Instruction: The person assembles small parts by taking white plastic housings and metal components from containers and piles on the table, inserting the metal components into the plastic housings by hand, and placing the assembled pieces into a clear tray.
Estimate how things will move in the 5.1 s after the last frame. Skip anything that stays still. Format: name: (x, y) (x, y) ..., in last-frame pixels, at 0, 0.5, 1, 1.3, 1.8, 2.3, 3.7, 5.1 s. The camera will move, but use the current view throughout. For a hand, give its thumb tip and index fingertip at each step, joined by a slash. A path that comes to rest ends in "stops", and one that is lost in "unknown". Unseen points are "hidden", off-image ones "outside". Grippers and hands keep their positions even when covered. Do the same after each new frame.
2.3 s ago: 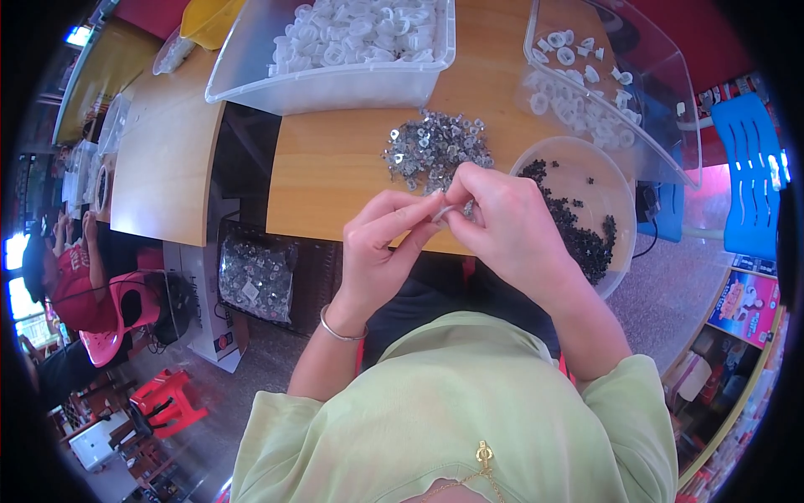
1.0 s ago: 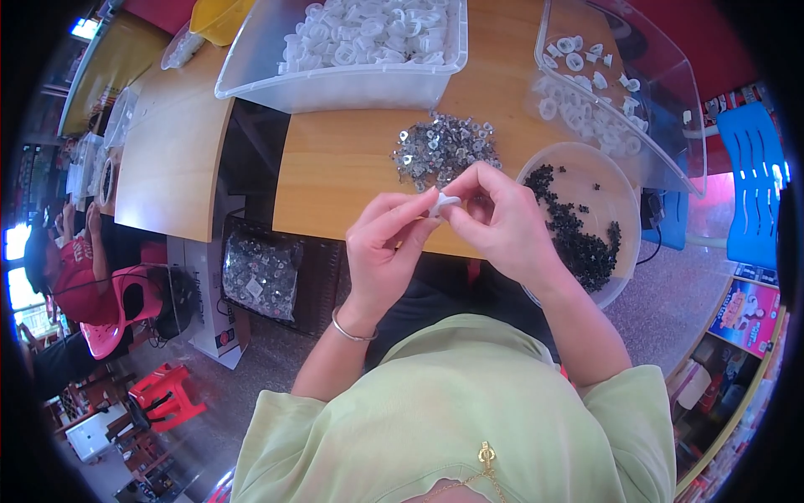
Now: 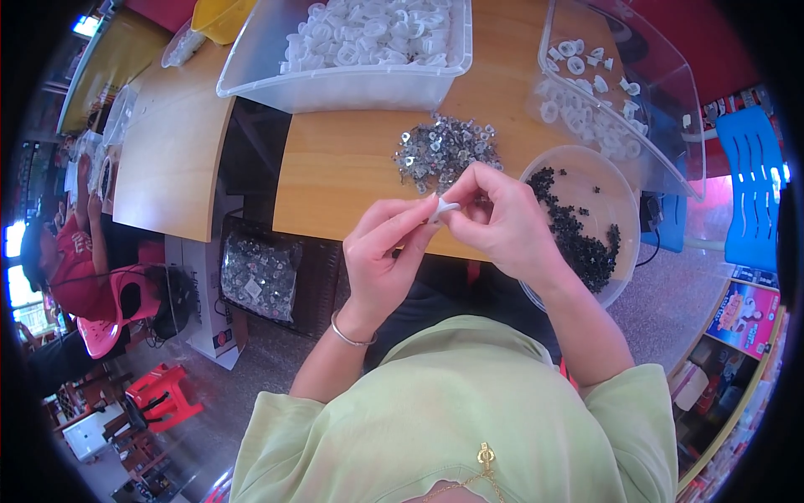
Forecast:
white round plastic housing: (443, 207) (424, 205) (421, 201) (423, 206) (422, 214) (421, 216) (420, 207) (427, 200)
left hand: (435, 223)/(438, 194) (425, 219)/(415, 181) (423, 206)/(417, 190) (427, 211)/(417, 201) (429, 218)/(419, 208) (430, 218)/(419, 210) (429, 207)/(427, 196) (432, 219)/(429, 177)
right hand: (452, 210)/(460, 204) (442, 207)/(444, 190) (446, 208)/(444, 202) (450, 209)/(451, 206) (450, 216)/(454, 214) (449, 216)/(455, 214) (445, 207)/(451, 208) (447, 203)/(448, 193)

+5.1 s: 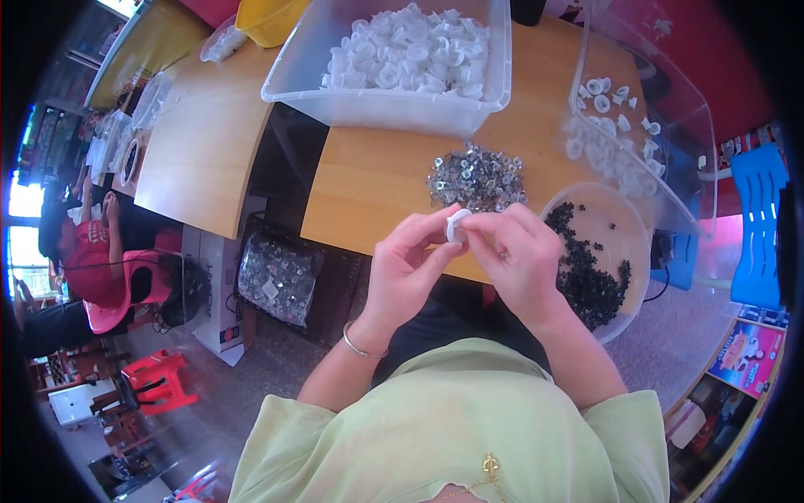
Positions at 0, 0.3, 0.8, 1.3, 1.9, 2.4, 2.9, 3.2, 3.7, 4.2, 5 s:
white round plastic housing: (457, 225) (456, 228) (458, 227) (458, 225) (438, 222) (400, 211) (394, 226) (387, 190) (421, 215) (415, 219) (408, 218)
white round plastic housing: hidden hidden hidden hidden hidden hidden (406, 61) (422, 158) (460, 200) (455, 204) (444, 198)
left hand: (460, 243)/(461, 204) (459, 247)/(461, 208) (460, 247)/(460, 207) (460, 246)/(462, 207) (436, 237)/(440, 200) (401, 206)/(411, 195) (398, 200)/(420, 195) (407, 189)/(427, 142) (470, 223)/(462, 184) (469, 228)/(454, 189) (456, 216)/(442, 181)
right hand: (476, 230)/(479, 220) (476, 232)/(475, 224) (475, 233)/(477, 223) (476, 229)/(479, 223) (476, 200)/(479, 188) (432, 37)/(424, 39) (430, 54)/(418, 50) (460, 149)/(411, 138) (498, 215)/(488, 170) (520, 257)/(497, 247) (503, 260)/(492, 247)

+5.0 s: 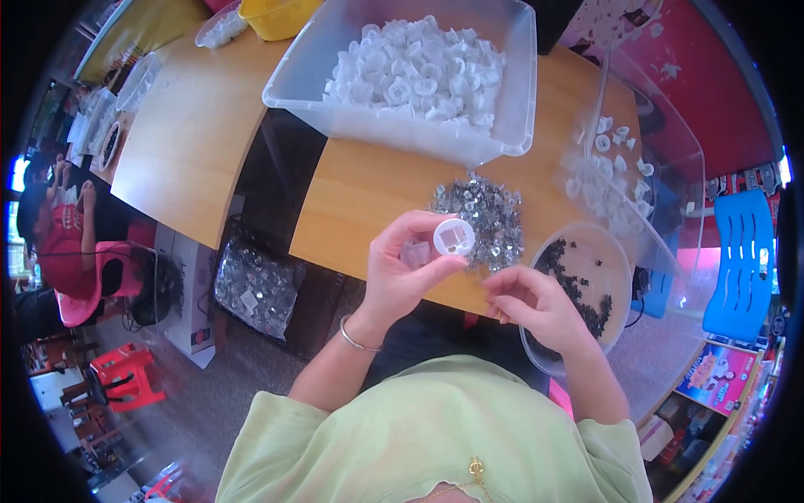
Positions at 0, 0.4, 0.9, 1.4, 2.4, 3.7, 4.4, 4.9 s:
white round plastic housing: (416, 254) hidden hidden hidden hidden hidden (390, 245) (374, 241)
white round plastic housing: (454, 238) (439, 233) (428, 236) (431, 236) (435, 236) (428, 231) (395, 219) (379, 210)
white round plastic housing: hidden hidden hidden hidden hidden hidden (386, 108) (416, 91)
left hand: (464, 256)/(453, 220) (434, 234)/(447, 217) (415, 232)/(439, 220) (418, 234)/(443, 219) (424, 231)/(444, 215) (413, 227)/(428, 216) (373, 218)/(399, 199) (346, 209)/(386, 178)
right hand: (501, 297)/(491, 284) (514, 153)/(507, 167) (440, 94)/(438, 75) (450, 85)/(442, 84) (460, 86)/(452, 88) (397, 91)/(392, 93) (397, 97)/(393, 91) (429, 83)/(449, 82)

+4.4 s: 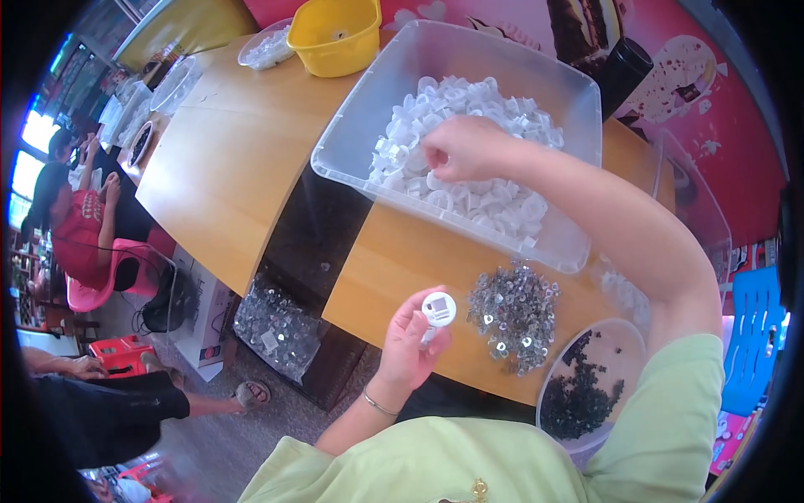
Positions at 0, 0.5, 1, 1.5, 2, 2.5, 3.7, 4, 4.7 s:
white round plastic housing: (431, 334) (420, 340) (394, 352) (375, 368) (378, 369) (357, 369) (432, 342) (446, 256) (442, 272)
white round plastic housing: (438, 309) (429, 311) (399, 318) (373, 334) (371, 338) hidden hidden hidden hidden
white round plastic housing: (438, 179) (490, 201) (442, 307) (410, 338) (407, 350) (404, 357) hidden hidden hidden
left hand: (418, 309)/(444, 286) (397, 308)/(439, 275) (366, 327)/(401, 278) (338, 344)/(377, 295) (334, 343)/(381, 327) (299, 342)/(343, 322) (431, 302)/(449, 288) (459, 201)/(459, 209) (457, 239)/(450, 245)
right hand: (451, 169)/(447, 161) (506, 196)/(524, 194) (470, 316)/(485, 311) (439, 347)/(456, 340) (436, 361)/(442, 354) (426, 365)/(442, 359) (476, 331)/(471, 321) (588, 181)/(623, 153) (570, 225)/(599, 174)

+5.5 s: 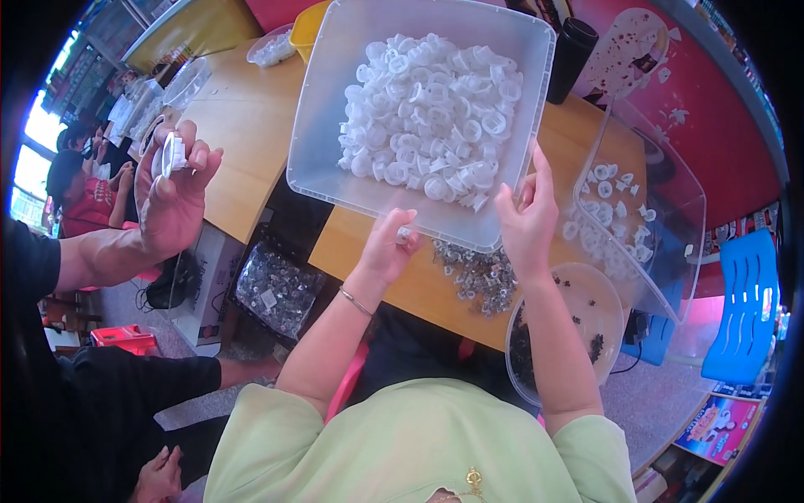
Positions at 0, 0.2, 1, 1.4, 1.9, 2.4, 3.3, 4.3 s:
left hand: (412, 209)/(419, 202) (412, 213)/(418, 199) (418, 226)/(416, 207) (415, 222)/(410, 217) (415, 222)/(416, 215) (418, 222)/(414, 217) (423, 221)/(422, 207) (420, 218)/(422, 205)
right hand: (507, 188)/(538, 141) (505, 195)/(537, 146) (505, 204)/(534, 159) (503, 200)/(531, 154) (502, 199)/(532, 155) (458, 181)/(452, 160) (435, 143)/(443, 141) (366, 161)/(371, 171)

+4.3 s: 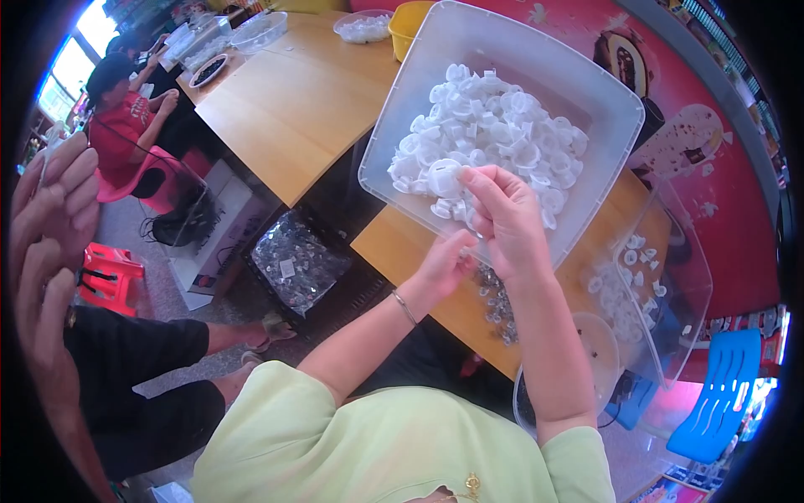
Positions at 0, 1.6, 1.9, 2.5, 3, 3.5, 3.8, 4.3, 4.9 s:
white round plastic housing: hidden hidden hidden hidden hidden hidden hidden (481, 239) (474, 283)
left hand: (473, 233)/(477, 222) (472, 231)/(479, 218) (471, 227)/(468, 227) (465, 226)/(466, 228) (465, 223)/(469, 223) (493, 212)/(488, 214) (502, 187)/(499, 194) (496, 197)/(503, 215) (479, 260)/(497, 263)
right hand: (471, 167)/(472, 177) (482, 193)/(487, 197) (480, 302)/(479, 297) (461, 372)/(446, 369) (459, 373)/(446, 369) (469, 367)/(457, 359) (480, 360)/(470, 340) (488, 359)/(477, 352) (543, 249)/(523, 241)

